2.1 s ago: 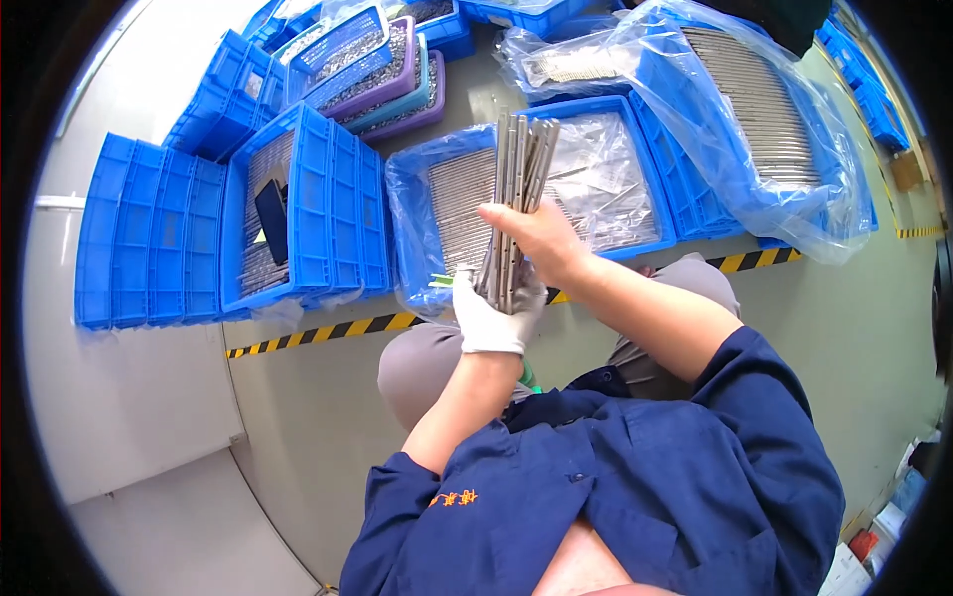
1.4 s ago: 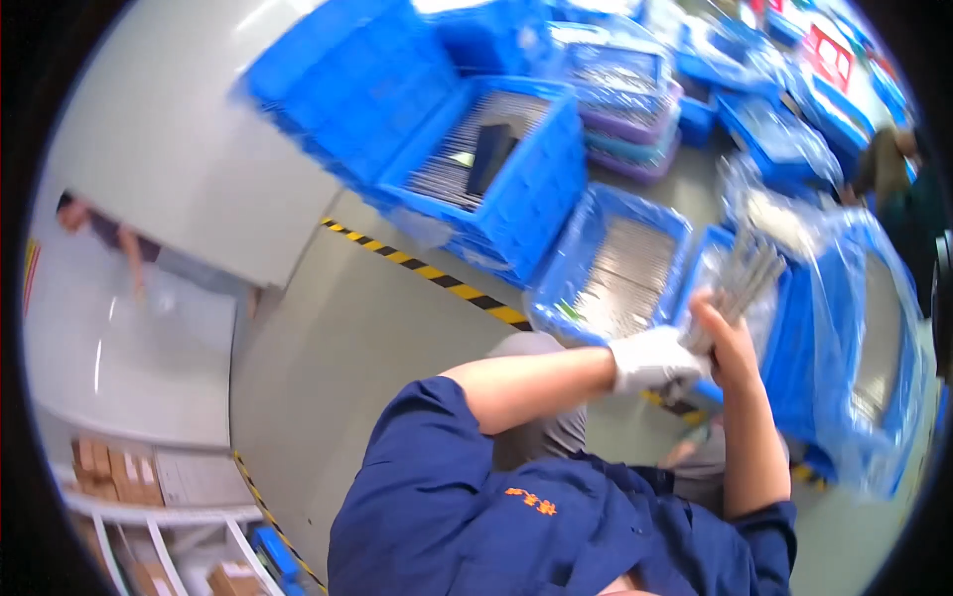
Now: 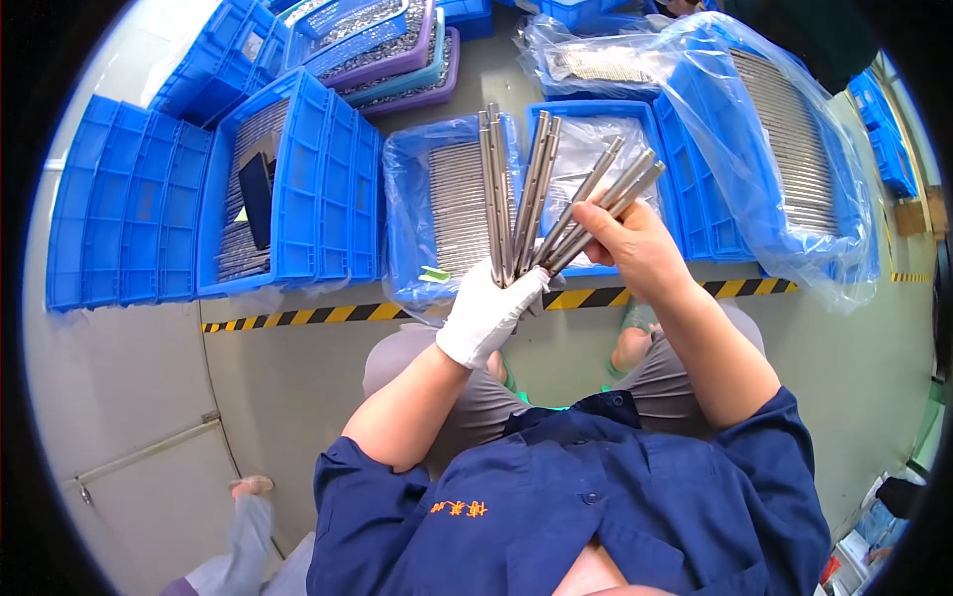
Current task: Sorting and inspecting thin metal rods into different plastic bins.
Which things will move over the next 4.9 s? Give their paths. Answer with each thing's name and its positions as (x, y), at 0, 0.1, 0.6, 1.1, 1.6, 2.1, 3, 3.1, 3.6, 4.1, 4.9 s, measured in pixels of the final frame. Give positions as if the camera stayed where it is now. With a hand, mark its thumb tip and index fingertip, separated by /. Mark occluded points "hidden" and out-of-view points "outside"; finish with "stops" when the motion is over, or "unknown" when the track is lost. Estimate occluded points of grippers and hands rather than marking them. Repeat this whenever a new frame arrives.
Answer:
bunch of thin metal rods: (539, 221) (535, 222) (551, 241) (578, 276) (532, 252) (528, 265) (583, 403) (589, 398) (603, 316) (534, 187) (481, 183)
left hand: (541, 273)/(541, 276) (538, 271)/(541, 272) (541, 295)/(555, 285) (553, 339)/(577, 333) (546, 258)/(578, 265) (555, 268)/(568, 279) (581, 447)/(595, 429) (577, 445)/(600, 427) (515, 308)/(560, 312) (531, 254)/(548, 259) (481, 223)/(483, 220)
right hand: (579, 202)/(572, 220) (583, 196)/(579, 222) (598, 166)/(574, 172) (610, 229)/(573, 220) (598, 217)/(602, 216) (542, 377)/(527, 335) (563, 383)/(554, 387) (572, 370)/(561, 376) (578, 327)/(576, 315) (643, 143)/(622, 142) (547, 268)/(548, 265)

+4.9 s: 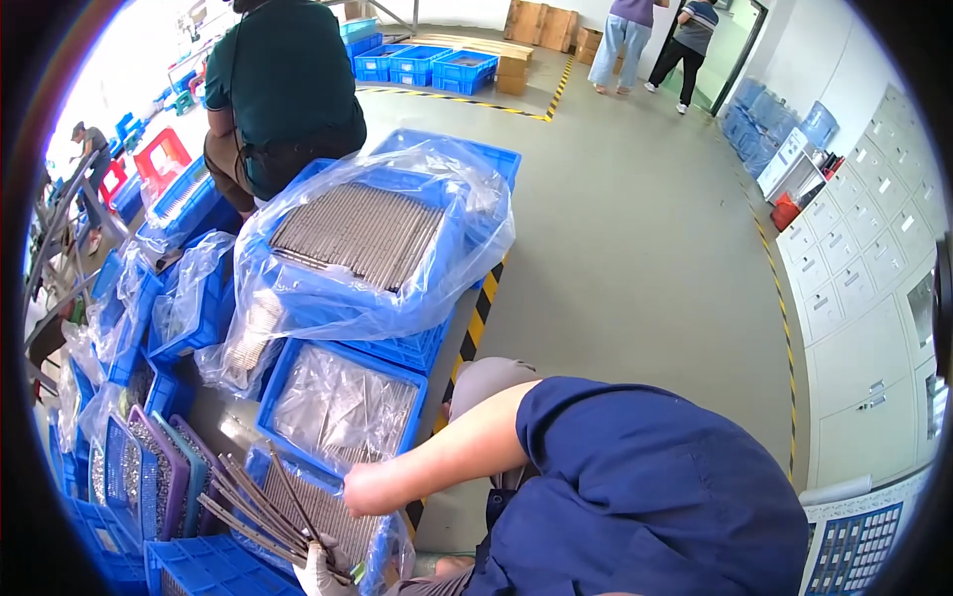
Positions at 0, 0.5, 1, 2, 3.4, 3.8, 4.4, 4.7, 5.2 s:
bunch of thin metal rods: (280, 521) (291, 516) (299, 514) (310, 518) (316, 508) (340, 511) stops
small metal ring gauge: hidden (282, 426) (292, 428) (318, 448) (303, 410) (304, 442) (318, 443) (321, 452) (308, 431)
left hand: (307, 539)/(308, 535) (321, 543)/(320, 539) (343, 535)/(353, 536) (345, 541)/(352, 541) (341, 543)/(343, 533) (357, 547)/(359, 529) (359, 547)/(363, 547) (358, 546)/(363, 544) (367, 547)/(367, 532)
right hand: (370, 506)/(369, 504) (284, 432)/(267, 435) (298, 436)/(276, 425) (338, 456)/(304, 449) (307, 418)/(301, 415) (310, 447)/(294, 446) (328, 453)/(313, 444) (332, 462)/(319, 453) (321, 442)/(299, 434)

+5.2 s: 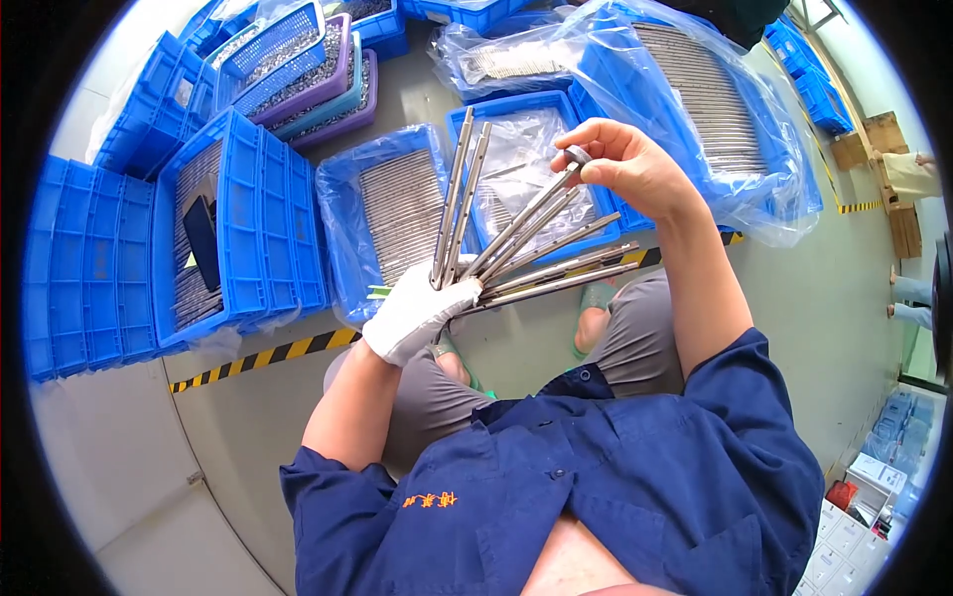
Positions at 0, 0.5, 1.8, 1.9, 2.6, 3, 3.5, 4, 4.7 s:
bunch of thin metal rods: (502, 238) (502, 248) (545, 294) (546, 291) (552, 305) (547, 308) (534, 285) (436, 242) (555, 174)
small metal ring gauge: (578, 155) (562, 176) (567, 153) (571, 151) (584, 181) (565, 194) (599, 111) hidden hidden
left hand: (479, 288)/(485, 277) (485, 294)/(492, 285) (519, 330)/(523, 314) (520, 331)/(524, 316) (520, 346)/(524, 339) (516, 345)/(524, 328) (502, 332)/(510, 314) (450, 267)/(449, 272) (366, 214)/(412, 213)
right hand: (584, 174)/(560, 147) (568, 200)/(545, 166) (577, 159)/(553, 143) (581, 164)/(553, 144) (583, 207)/(565, 171) (572, 223)/(548, 188) (606, 110)/(596, 101) (483, 228)/(456, 201) (522, 168)/(531, 183)

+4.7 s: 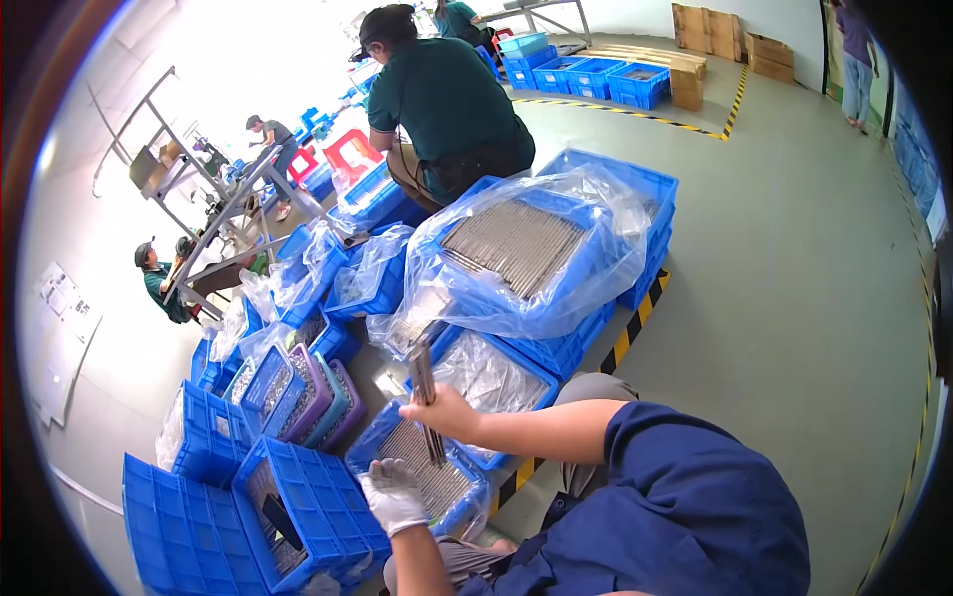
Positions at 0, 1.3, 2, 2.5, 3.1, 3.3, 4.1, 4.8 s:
bunch of thin metal rods: (426, 402) (429, 450) (414, 455) (374, 446) (381, 456) (384, 452) (392, 456) (405, 456)
left hand: (361, 473)/(380, 463) (452, 477)/(469, 461) (445, 471)/(451, 464) (402, 468)/(411, 468) (408, 476)/(416, 473) (414, 477)/(422, 476) (417, 474)/(424, 475) (425, 486)/(431, 485)
right hand: (404, 413)/(418, 416) (411, 456)/(414, 463) (402, 447)/(404, 449) (446, 449)/(425, 456) (463, 427)/(446, 437) (430, 398)/(417, 396) (415, 387)/(399, 377) (425, 381)/(414, 371)

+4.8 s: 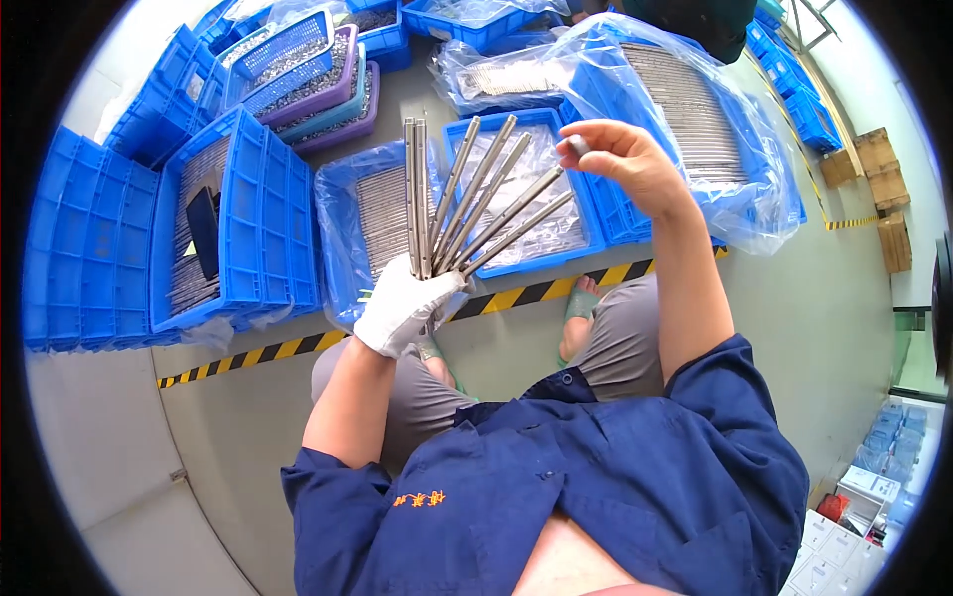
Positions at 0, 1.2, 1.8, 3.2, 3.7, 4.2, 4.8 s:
bunch of thin metal rods: (454, 223) (481, 235) (488, 245) (503, 257) (532, 303) (540, 287) (534, 296)
small metal ring gauge: (578, 145) (572, 160) (576, 158) (566, 170) (555, 185) (558, 177) (561, 193)
left hand: (459, 281)/(462, 281) (472, 290)/(472, 291) (478, 298)/(477, 307) (486, 295)/(492, 294) (508, 336)/(520, 325) (513, 328)/(530, 308) (513, 339)/(520, 318)
right hand: (580, 159)/(562, 135) (580, 169)/(555, 150) (582, 173)/(561, 146) (568, 173)/(555, 161) (563, 190)/(537, 179) (565, 193)/(548, 176) (564, 212)/(542, 189)

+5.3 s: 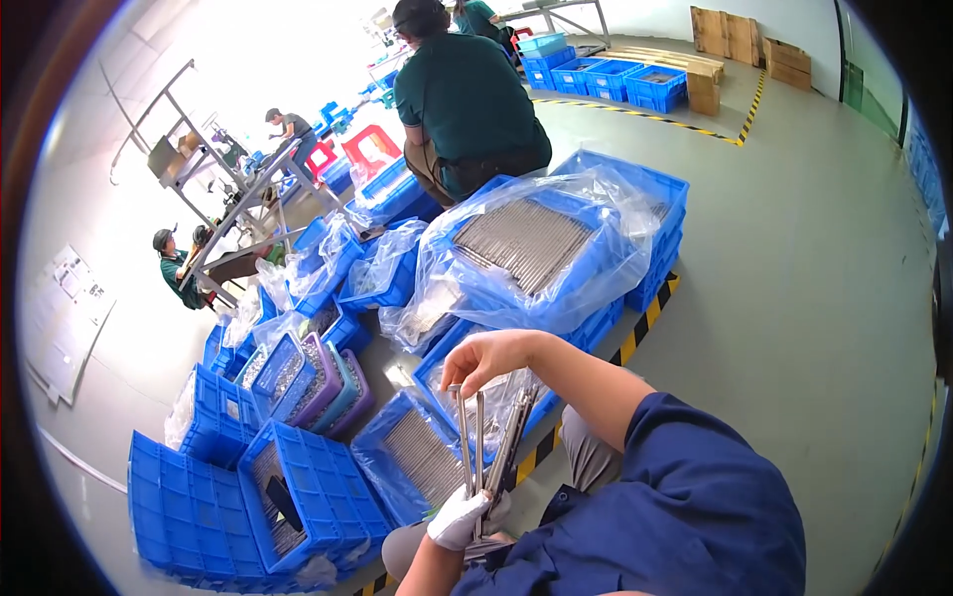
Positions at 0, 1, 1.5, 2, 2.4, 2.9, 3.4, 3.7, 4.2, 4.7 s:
bunch of thin metal rods: (488, 454) (396, 469) (367, 466) (404, 482) (416, 493) (436, 469) (452, 464) hidden hidden hidden
small metal ring gauge: (454, 389) (441, 328) (542, 355) (592, 346) (589, 347) (598, 341) (613, 341) (611, 344) (608, 349) (588, 366)
left hand: (488, 493)/(507, 484) (423, 484)/(429, 479) (402, 480)/(398, 477) (405, 509)/(405, 508) (409, 512)/(412, 514) (425, 481)/(426, 481) (437, 470)/(433, 456) (449, 473)/(440, 458) (449, 475)/(447, 470) (444, 477)/(434, 468)
right hand: (464, 398)/(445, 392) (442, 330)/(439, 329) (540, 362)/(540, 350) (585, 351)/(584, 335) (587, 357)/(586, 338) (597, 349)/(595, 332) (611, 350)/(611, 333) (608, 351)/(609, 334) (606, 356)/(606, 339) (587, 375)/(589, 357)

